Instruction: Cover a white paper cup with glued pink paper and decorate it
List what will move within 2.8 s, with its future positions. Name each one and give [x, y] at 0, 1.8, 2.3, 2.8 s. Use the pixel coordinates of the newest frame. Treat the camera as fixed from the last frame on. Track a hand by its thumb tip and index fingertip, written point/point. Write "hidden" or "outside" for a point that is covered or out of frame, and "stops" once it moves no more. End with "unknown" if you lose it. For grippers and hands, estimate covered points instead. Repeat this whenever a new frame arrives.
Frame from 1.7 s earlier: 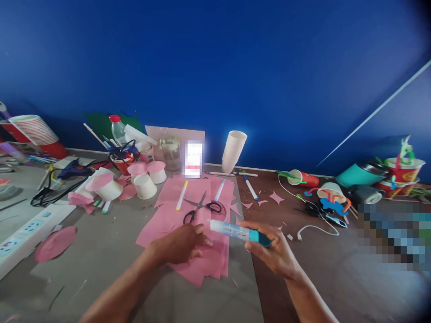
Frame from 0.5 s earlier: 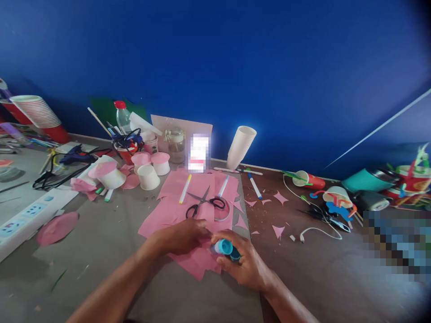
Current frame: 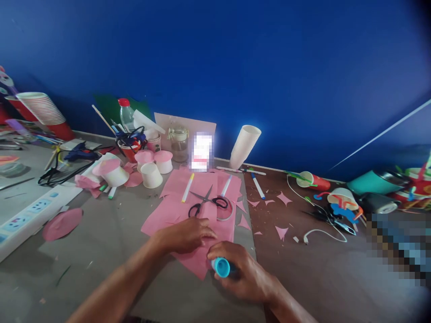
glue stick: [220, 266] [230, 245] [243, 235] [228, 244]
teal glue stick cap: hidden [246, 246] [253, 247] [238, 253]
right hand: [219, 274]/[206, 261] [228, 247]/[223, 241] [250, 234]/[243, 226] [223, 251]/[218, 239]

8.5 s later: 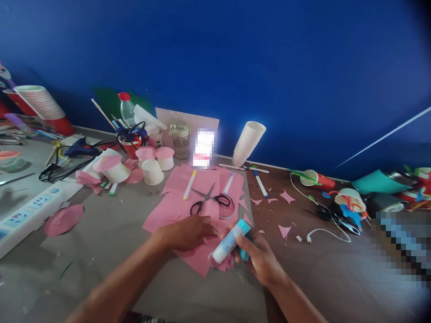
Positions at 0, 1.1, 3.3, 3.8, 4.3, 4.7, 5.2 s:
glue stick: [230, 242] [239, 232] [234, 235] [225, 250] [250, 224] [247, 227] [230, 239]
teal glue stick cap: [244, 253] [252, 243] [247, 246] [240, 260] [259, 234] [258, 237] [243, 245]
right hand: [231, 236]/[225, 240] [245, 225]/[237, 225] [237, 232]/[233, 231] [230, 242]/[227, 241] [254, 213]/[246, 214] [251, 216]/[246, 220] [237, 224]/[235, 228]

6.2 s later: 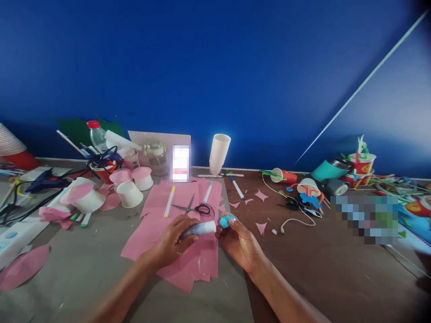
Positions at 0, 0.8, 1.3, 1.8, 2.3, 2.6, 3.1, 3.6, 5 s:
glue stick: [201, 229] [215, 230] [216, 228] [216, 229] [214, 228] [212, 231] [212, 228] [213, 228] [206, 228]
teal glue stick cap: [227, 221] [224, 250] [226, 249] [227, 248] [225, 246] [225, 248] [224, 246] stops
left hand: [198, 234]/[199, 225] [205, 240]/[199, 233] [206, 236]/[199, 230] [203, 231]/[204, 240] [204, 235]/[205, 224] [198, 223]/[205, 231] [205, 236]/[204, 222] [207, 238]/[203, 225] [202, 232]/[204, 225]
right hand: [229, 220]/[227, 217] [217, 229]/[215, 229] [218, 228]/[215, 228] [221, 226]/[216, 228] [218, 226]/[216, 228] [218, 227]/[215, 229] [216, 226]/[214, 228] [218, 224]/[216, 229] [222, 231]/[215, 217]

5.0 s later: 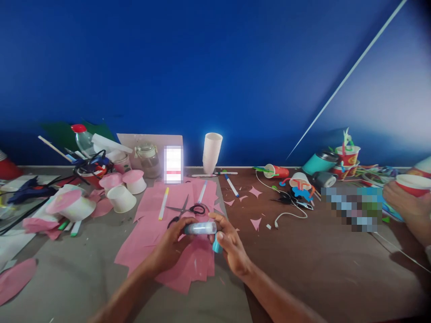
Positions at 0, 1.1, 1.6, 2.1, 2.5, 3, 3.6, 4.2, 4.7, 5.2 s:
glue stick: [201, 228] [198, 229] [196, 224] [196, 225] [198, 225] [202, 224] [211, 214] [209, 211] stops
teal glue stick cap: [217, 243] [221, 219] [224, 217] [219, 215] [217, 218] [215, 221] [223, 207] [213, 202] stops
left hand: [197, 233]/[198, 225] [196, 235]/[197, 225] [191, 230]/[194, 219] [191, 230]/[195, 221] [189, 232]/[195, 222] [190, 233]/[196, 223] [187, 228]/[190, 234] [189, 237]/[188, 245] [189, 238]/[188, 242] [190, 249]/[187, 248]
right hand: [216, 231]/[209, 217] [221, 224]/[222, 212] [227, 214]/[225, 209] [225, 214]/[226, 212] [224, 218]/[226, 215] [220, 227]/[221, 225] [226, 205]/[227, 205] [201, 241]/[203, 240] [202, 245]/[201, 244] [202, 249]/[200, 249]

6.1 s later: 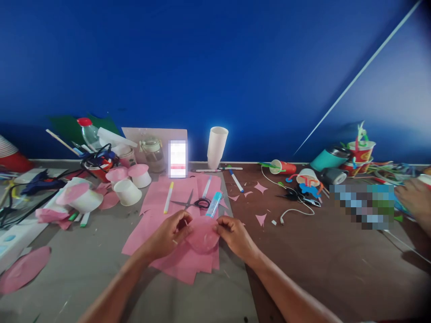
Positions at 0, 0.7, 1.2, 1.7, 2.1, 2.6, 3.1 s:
round pink paper cutout: [203, 234] [202, 218] [203, 219] [205, 221] [206, 220] [204, 226] [202, 222]
left hand: [193, 225]/[191, 227] [191, 219]/[185, 227] [198, 221]/[189, 228] [201, 223]/[193, 229] [201, 224]/[191, 230] [203, 223]/[200, 220] [201, 221]/[194, 226]
right hand: [212, 225]/[218, 234] [213, 225]/[217, 233] [213, 223]/[213, 232] [210, 226]/[208, 235] [206, 228]/[211, 241] [205, 230]/[205, 239] [202, 233]/[201, 232]

